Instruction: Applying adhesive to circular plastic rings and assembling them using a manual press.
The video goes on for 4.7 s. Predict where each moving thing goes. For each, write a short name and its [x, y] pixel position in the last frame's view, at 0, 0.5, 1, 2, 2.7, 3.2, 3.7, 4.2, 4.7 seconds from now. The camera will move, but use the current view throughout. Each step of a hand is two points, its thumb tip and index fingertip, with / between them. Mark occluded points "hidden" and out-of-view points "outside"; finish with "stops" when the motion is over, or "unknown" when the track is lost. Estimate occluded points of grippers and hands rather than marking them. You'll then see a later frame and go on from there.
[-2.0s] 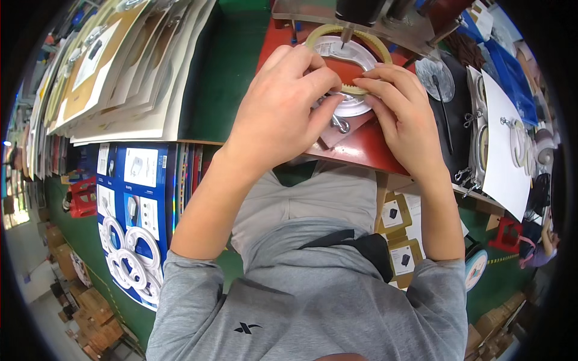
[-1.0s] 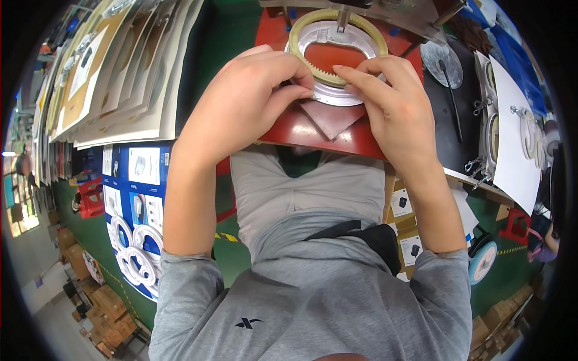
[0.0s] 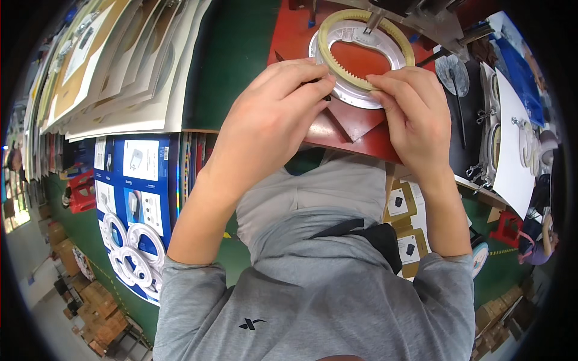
yellowish toothed ring with metal clasp: [366, 50] [364, 59] [360, 59] [356, 63] [352, 62] [355, 63] [358, 59] stops
left hand: [318, 105]/[333, 83] [315, 99]/[320, 78] [332, 59]/[327, 41] [333, 57]/[331, 40] [327, 74]/[318, 63] [323, 82]/[318, 68] [307, 77]/[312, 65] [304, 78]/[310, 57] [302, 76]/[313, 64]
right hand: [380, 95]/[377, 80] [366, 102]/[364, 87] [365, 104]/[360, 89] [365, 60]/[380, 30] [360, 56]/[378, 28] [361, 60]/[381, 31] [353, 106]/[337, 86] [352, 108]/[335, 90] [351, 111]/[332, 92]

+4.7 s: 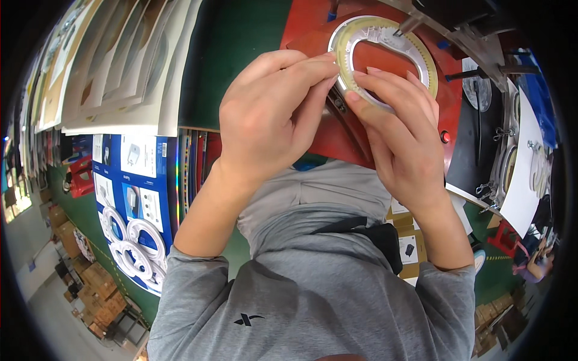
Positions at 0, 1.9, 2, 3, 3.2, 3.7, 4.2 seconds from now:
yellowish toothed ring with metal clasp: [386, 63] [351, 114] [365, 106] [538, 216] [536, 225] [531, 221] [533, 239]
white plastic ring housing: [384, 65] [349, 110] [358, 102] [531, 207] [530, 217] [528, 219] [531, 239]
left hand: [319, 77]/[334, 65] [297, 133]/[311, 116] [343, 152]/[343, 124] [519, 191]/[514, 199] [524, 200]/[516, 205] [490, 208]/[504, 194] [486, 207]/[495, 200]

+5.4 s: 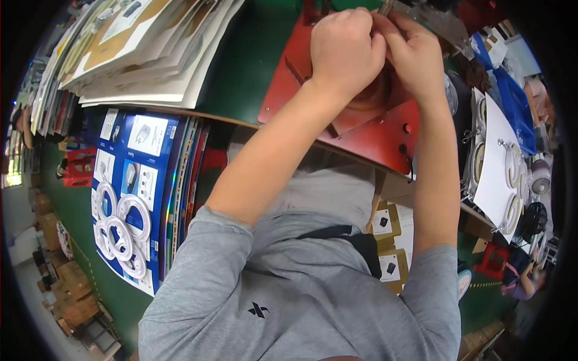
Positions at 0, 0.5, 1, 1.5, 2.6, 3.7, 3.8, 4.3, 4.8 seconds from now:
white plastic ring housing: [118, 238] [118, 238] [118, 238] [118, 238] [118, 238] [358, 70] [346, 67] [358, 75] [356, 73]
left hand: [376, 32]/[367, 29] [374, 36]/[363, 38] [371, 36]/[361, 39] [258, 110]/[254, 109] [135, 234]/[123, 239] outside outside outside outside
right hand: [377, 19]/[377, 14] [373, 17]/[378, 14] [377, 19]/[374, 18] [379, 83]/[374, 73] [283, 188]/[283, 191] [372, 94]/[383, 69] [343, 96]/[351, 67] [344, 115]/[351, 92] [346, 124]/[348, 108]

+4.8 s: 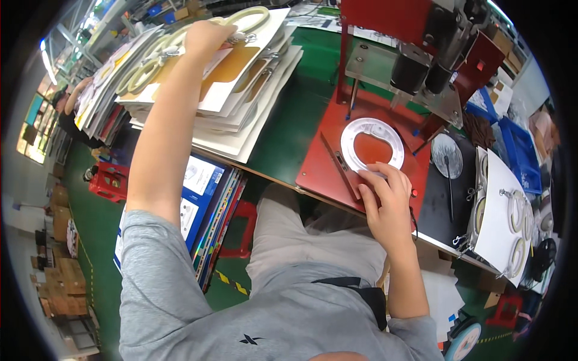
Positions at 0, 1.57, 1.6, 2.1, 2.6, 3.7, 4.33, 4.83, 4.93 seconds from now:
yellowish toothed ring with metal clasp: [210, 30] [305, 184] [313, 189] [370, 210] [387, 209] [366, 203] [389, 218] [396, 224] [394, 227]
black-handled brush: [450, 190] [450, 190] [450, 190] [450, 190] [450, 190] [453, 161] [460, 192] [421, 211] [413, 206]
left hand: [232, 28]/[225, 39] [301, 180]/[313, 152] [298, 177]/[308, 150] [320, 214]/[329, 186] [343, 211]/[351, 191] [329, 203]/[336, 186] [346, 195]/[359, 173] [354, 198]/[372, 179] [352, 197]/[368, 180]
right hand: [363, 189]/[365, 176] [346, 201]/[338, 166] [349, 200]/[340, 164] [380, 211]/[382, 189] [436, 213]/[432, 181] [456, 175]/[458, 173] [466, 220]/[461, 210] [441, 236]/[441, 217] [437, 231]/[435, 212]

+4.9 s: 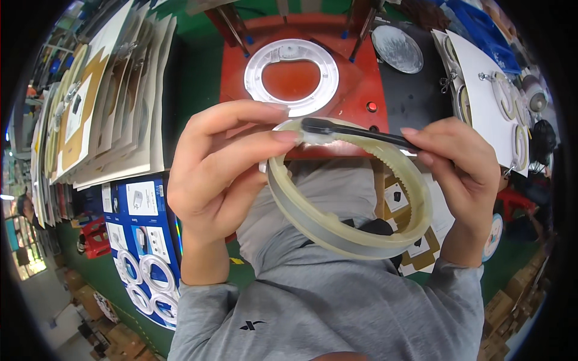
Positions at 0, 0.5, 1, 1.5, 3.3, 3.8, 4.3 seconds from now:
yellowish toothed ring with metal clasp: [349, 188] [345, 196] [332, 203] [262, 147] [287, 55] [302, 57] [288, 58]
black-handled brush: [372, 135] [416, 175] [441, 76] [407, 72] [386, 69] stops
left hand: [275, 163]/[281, 133] [300, 190]/[302, 155] [284, 206]/[295, 180] [216, 153]/[214, 132] [328, 74]/[314, 50] [317, 84]/[299, 63] [318, 72]/[304, 53]
right hand: [421, 155]/[410, 133] [455, 196]/[445, 171] [472, 106]/[457, 89] [411, 95]/[416, 83] unknown

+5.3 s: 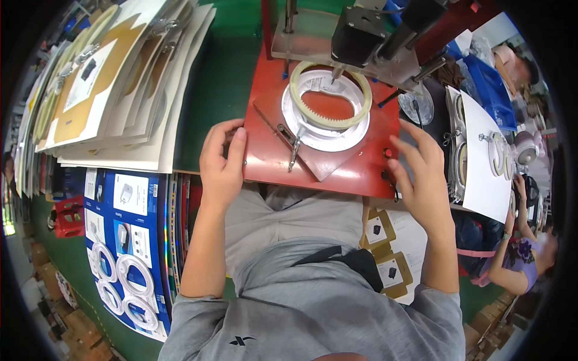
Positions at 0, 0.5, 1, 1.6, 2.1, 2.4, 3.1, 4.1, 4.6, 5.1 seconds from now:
yellowish toothed ring with metal clasp: [330, 94] [331, 92] [326, 94] [329, 92] [333, 96] [333, 102] [329, 108] [326, 108] [331, 107] [324, 103]
left hand: [241, 132]/[241, 123] [313, 138]/[316, 123] [298, 136]/[306, 128] [295, 132]/[300, 124] [298, 149]/[305, 131] [292, 153]/[299, 132] [296, 104]/[286, 100] [297, 104]/[299, 94] [301, 95]/[287, 76] [297, 99]/[279, 92]
right hand: [395, 163]/[397, 140] [362, 127]/[357, 109] [347, 130]/[341, 118] [343, 127]/[342, 116] [343, 134]/[341, 122] [334, 142]/[333, 129] [327, 141]/[325, 128] [327, 107]/[353, 77] unknown

